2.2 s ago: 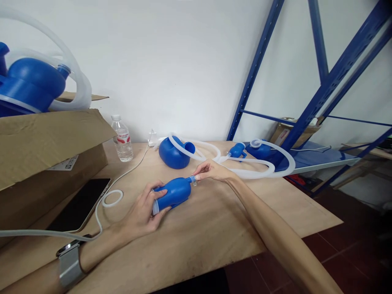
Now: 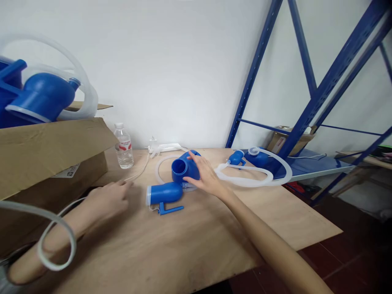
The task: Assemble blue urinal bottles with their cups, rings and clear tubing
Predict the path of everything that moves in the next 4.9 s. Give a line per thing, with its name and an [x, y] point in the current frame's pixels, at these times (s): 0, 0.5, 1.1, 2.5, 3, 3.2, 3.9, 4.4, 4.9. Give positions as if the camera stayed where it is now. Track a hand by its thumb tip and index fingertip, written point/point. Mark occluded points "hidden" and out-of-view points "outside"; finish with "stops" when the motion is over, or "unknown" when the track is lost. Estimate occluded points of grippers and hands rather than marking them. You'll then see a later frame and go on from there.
blue urinal bottle: [188, 167] [189, 168] [187, 171] [186, 175] stops
white plastic ring: hidden hidden [173, 171] [164, 165] stops
right hand: [184, 179]/[186, 152] [183, 179]/[183, 162] [185, 185]/[187, 162] [184, 177]/[191, 156] [182, 175]/[190, 158] [182, 173]/[190, 159] [181, 169]/[189, 159] stops

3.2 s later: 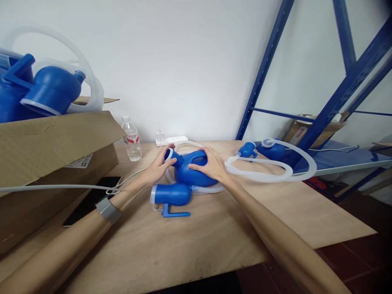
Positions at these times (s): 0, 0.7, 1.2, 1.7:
left hand: [175, 157]/[175, 144] [172, 140]/[178, 142] [170, 140]/[175, 144] [172, 145]/[173, 148]

